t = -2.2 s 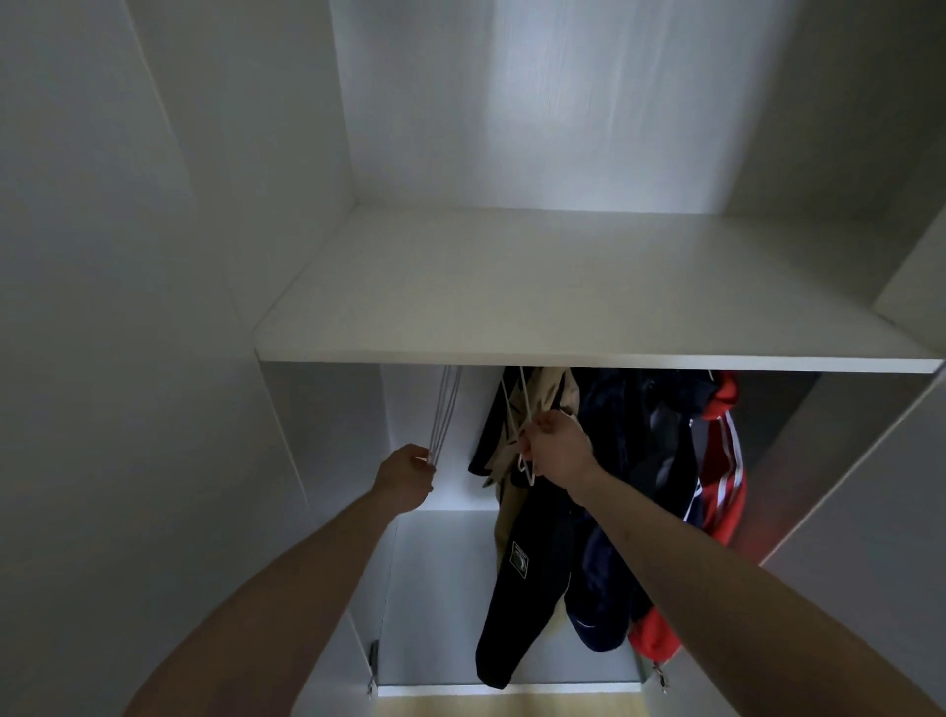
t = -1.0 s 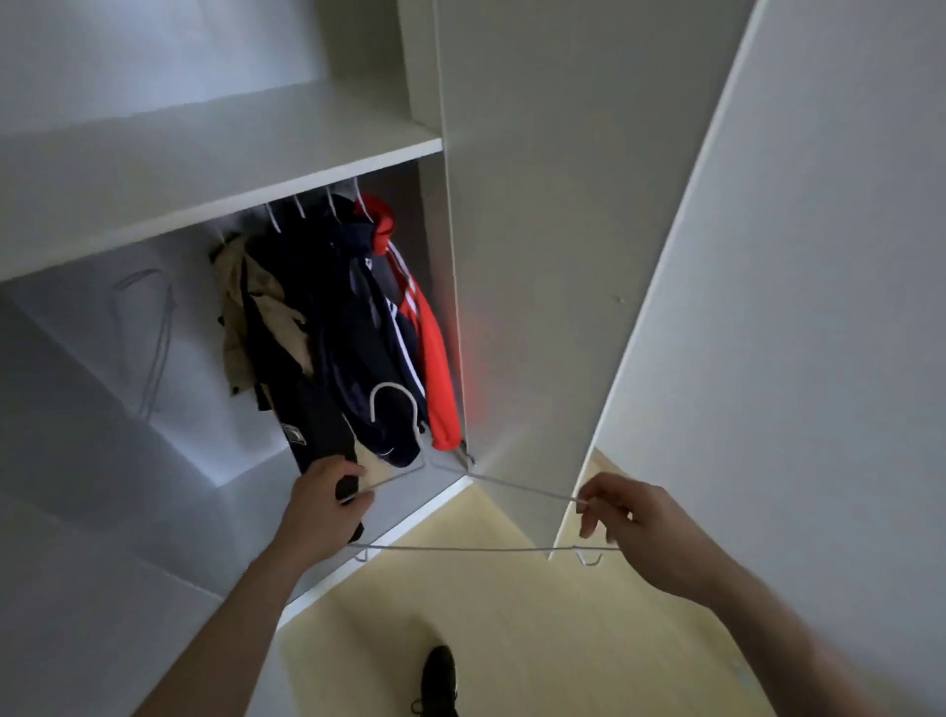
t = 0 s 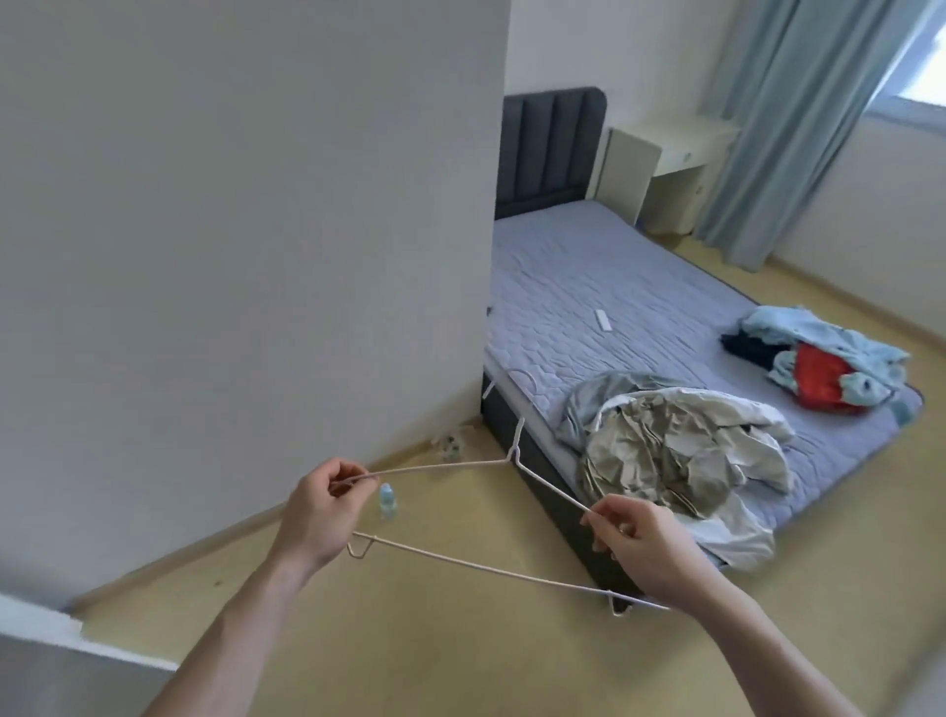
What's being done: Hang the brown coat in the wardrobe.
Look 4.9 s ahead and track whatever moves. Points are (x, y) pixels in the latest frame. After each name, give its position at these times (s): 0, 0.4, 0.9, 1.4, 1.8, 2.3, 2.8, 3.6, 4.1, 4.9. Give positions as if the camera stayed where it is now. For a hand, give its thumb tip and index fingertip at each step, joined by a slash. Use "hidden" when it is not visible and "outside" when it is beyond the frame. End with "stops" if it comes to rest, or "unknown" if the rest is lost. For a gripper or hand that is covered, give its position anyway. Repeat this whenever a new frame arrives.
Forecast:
white wire hanger: (500, 514) (703, 481) (794, 449) (788, 402) (744, 421) (749, 418) (806, 367) (837, 330) (845, 238) (816, 206)
khaki-brown zip coat: (658, 455) (658, 455) (658, 455) (658, 455) (653, 446) (665, 433) (733, 384) (735, 328) (718, 305) (672, 330)
left hand: (375, 482)/(369, 489) (580, 442)/(582, 440) (682, 406)/(683, 404) (650, 423)/(647, 427) (649, 478)/(646, 485) (674, 457)/(664, 458) (744, 353)/(733, 357) (833, 125)/(831, 133) (867, 55)/(870, 61) (680, 103)/(664, 120)
right hand: (589, 520)/(589, 536) (780, 488)/(791, 507) (861, 457)/(871, 472) (813, 425)/(826, 436) (769, 437)/(778, 448) (769, 435)/(771, 441) (818, 395)/(847, 401) (810, 318)/(834, 317) (804, 275)/(825, 274) (785, 244)/(817, 248)

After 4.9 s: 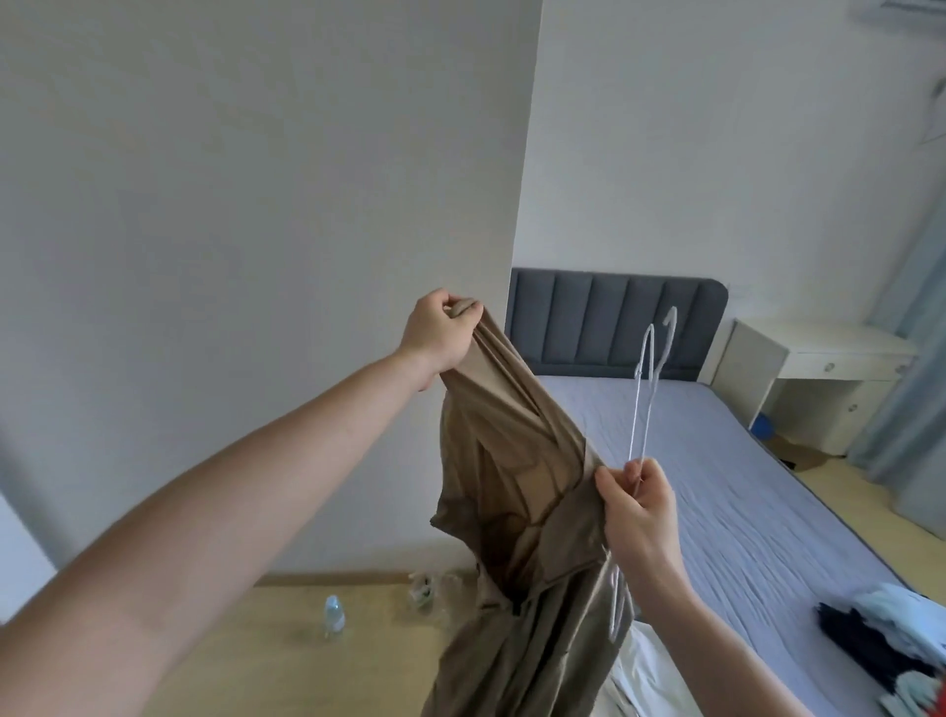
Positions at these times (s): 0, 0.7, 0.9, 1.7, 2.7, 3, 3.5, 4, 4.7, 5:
white wire hanger: (639, 436) (633, 421) (639, 435) (600, 457) (694, 491) (650, 486) (649, 494) (655, 545) (553, 525) (537, 534)
khaki-brown zip coat: (525, 532) (558, 595) (552, 612) (504, 621) (559, 661) (547, 669) (540, 668) (473, 616) (370, 584) (392, 584)
left hand: (479, 300)/(470, 312) (517, 433)/(502, 405) (551, 480)/(545, 487) (518, 637)/(505, 685) (504, 716)/outside (493, 679)/(488, 684) (450, 589)/(458, 585) (440, 462)/(445, 466) (387, 425)/(392, 428) (398, 421)/(398, 431)
right hand: (602, 470)/(626, 486) (601, 447)/(638, 470) (606, 455)/(643, 481) (570, 478)/(608, 502) (640, 484)/(665, 511) (610, 498)/(647, 523) (629, 525)/(655, 539) (662, 569)/(693, 591) (616, 522)/(602, 559) (598, 524)/(598, 570)

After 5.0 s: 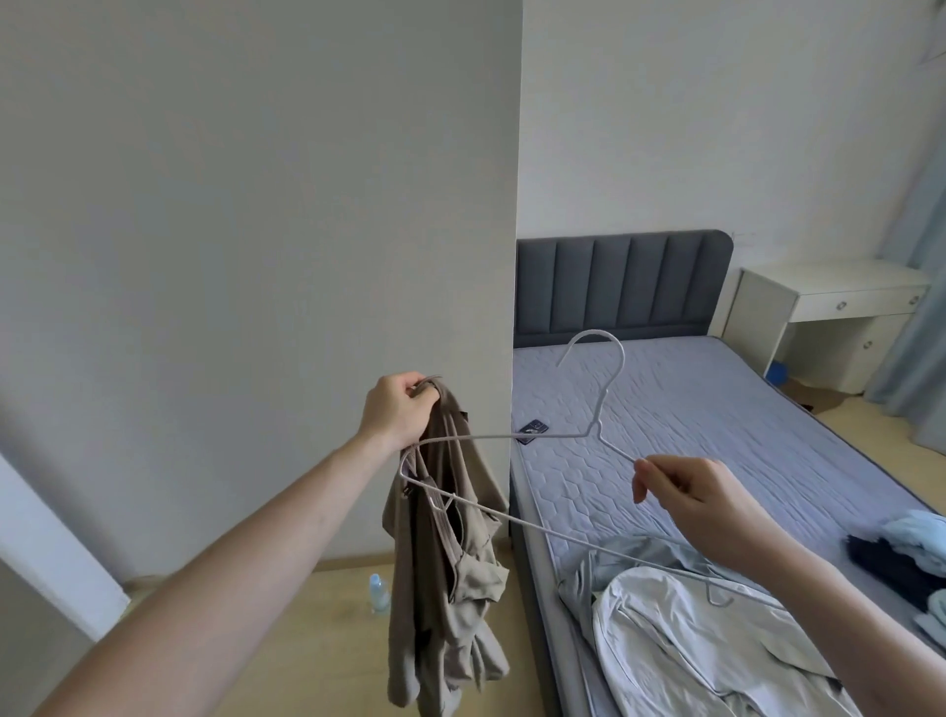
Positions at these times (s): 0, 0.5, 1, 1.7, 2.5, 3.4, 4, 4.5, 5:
white wire hanger: (579, 480) (584, 476) (578, 472) (615, 449) (643, 389) (569, 381) (592, 352) (646, 379) (800, 448)
khaki-brown zip coat: (440, 547) (456, 557) (486, 535) (517, 499) (510, 518) (543, 528) (576, 527) (591, 529) (734, 561)
left hand: (430, 391)/(431, 401) (456, 378)/(457, 391) (535, 416)/(541, 410) (543, 341)/(517, 349) (547, 310)/(498, 332) (470, 360)/(437, 381) (509, 374)/(512, 393) (559, 398)/(565, 420) (715, 463)/(721, 477)
right hand: (638, 464)/(643, 507) (639, 467)/(640, 511) (606, 460)/(635, 514) (661, 437)/(677, 499) (578, 597)/(586, 617) (738, 355)/(723, 343) (622, 364)/(613, 332) (736, 428)/(757, 394) (892, 478)/(893, 474)

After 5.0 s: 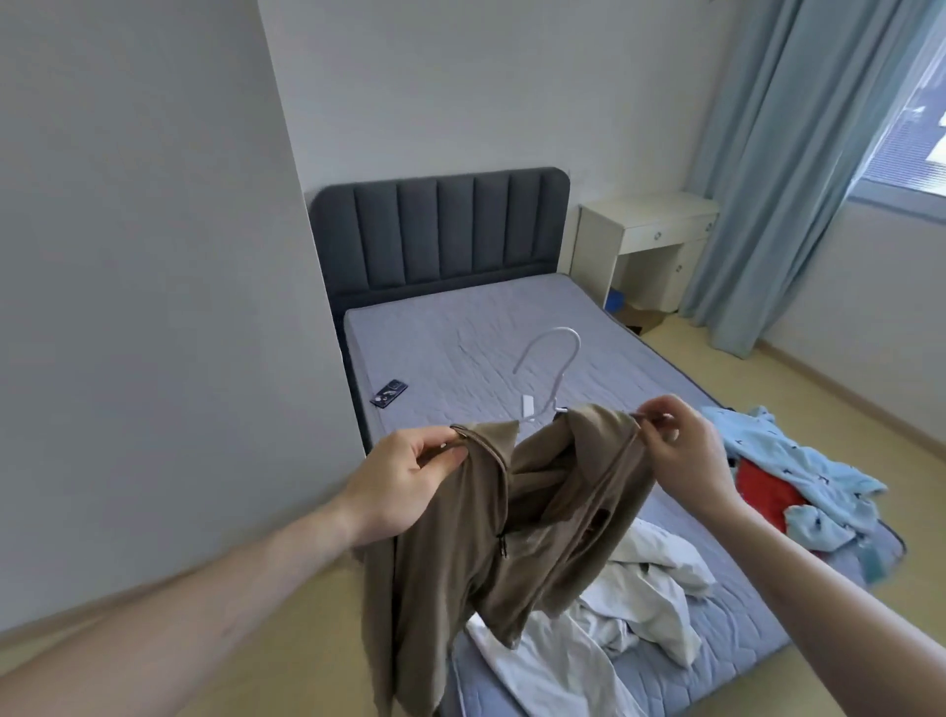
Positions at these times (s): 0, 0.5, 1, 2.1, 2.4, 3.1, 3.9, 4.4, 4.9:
white wire hanger: (544, 414) (598, 410) (510, 507) (446, 494) (446, 494) (446, 494) (433, 512) (458, 443) (470, 440)
khaki-brown zip coat: (495, 540) (615, 520) (552, 568) (531, 581) (528, 583) (518, 580) (527, 593) (518, 539) (509, 523)
left hand: (464, 445)/(474, 457) (551, 468)/(560, 481) (480, 556)/(486, 559) (483, 591)/(470, 592) (468, 584)/(463, 590) (429, 567)/(410, 568) (420, 595)/(416, 603) (445, 540)/(440, 564) (414, 540)/(395, 577)
right hand: (638, 419)/(637, 416) (666, 403)/(663, 395) (569, 515)/(564, 511) (491, 615)/(500, 601) (499, 620)/(500, 622) (500, 615)/(499, 613) (500, 620)/(498, 603) (529, 536)/(530, 519) (520, 471)/(514, 468)

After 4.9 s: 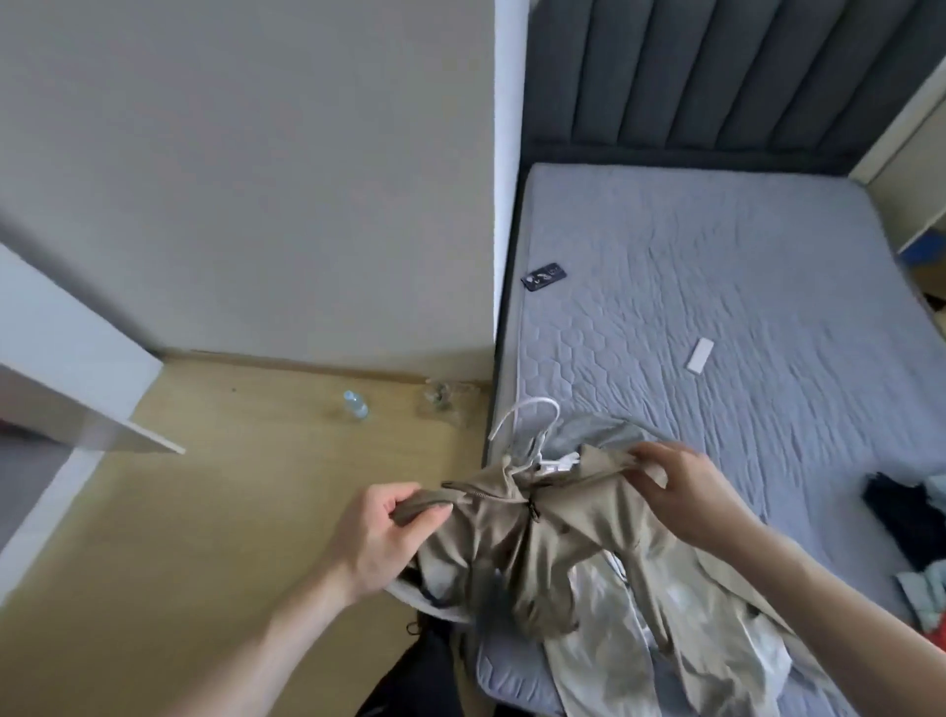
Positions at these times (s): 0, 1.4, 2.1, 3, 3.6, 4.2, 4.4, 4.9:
white wire hanger: (541, 461) outside outside outside outside hidden hidden hidden
khaki-brown zip coat: (576, 540) outside outside outside outside outside outside outside
left hand: (445, 507)/(410, 534) outside outside outside outside outside outside outside
right hand: (629, 473)/(623, 463) outside outside outside outside outside outside outside

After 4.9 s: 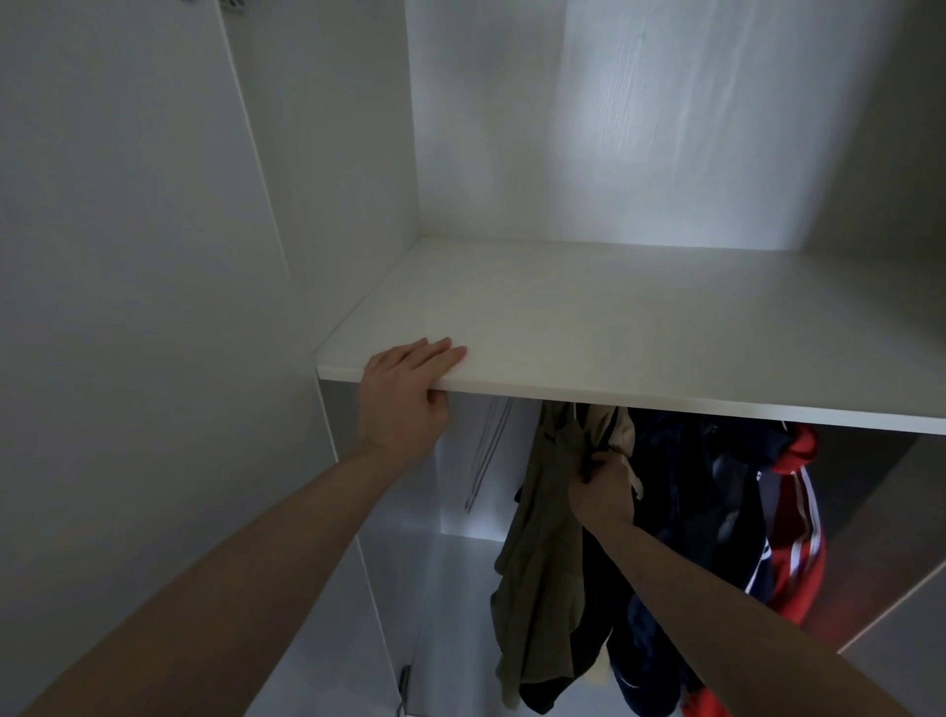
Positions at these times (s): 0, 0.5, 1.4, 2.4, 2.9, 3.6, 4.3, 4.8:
khaki-brown zip coat: (544, 554) (520, 559) (520, 559) (520, 559) (520, 559) (520, 559) (520, 559) hidden
white wire hanger: (491, 451) (491, 451) (489, 427) (480, 449) (531, 486) (603, 640) hidden hidden
left hand: (430, 393)/(455, 350) (432, 392)/(457, 352) (435, 385)/(456, 349) (430, 389)/(456, 351) (431, 397)/(457, 355) (432, 400)/(453, 357) outside unknown
right hand: (578, 481)/(582, 471) (476, 453)/(494, 447) (451, 439)/(449, 444) (483, 433)/(467, 431) (529, 475)/(512, 472) (658, 670)/(621, 661) unknown

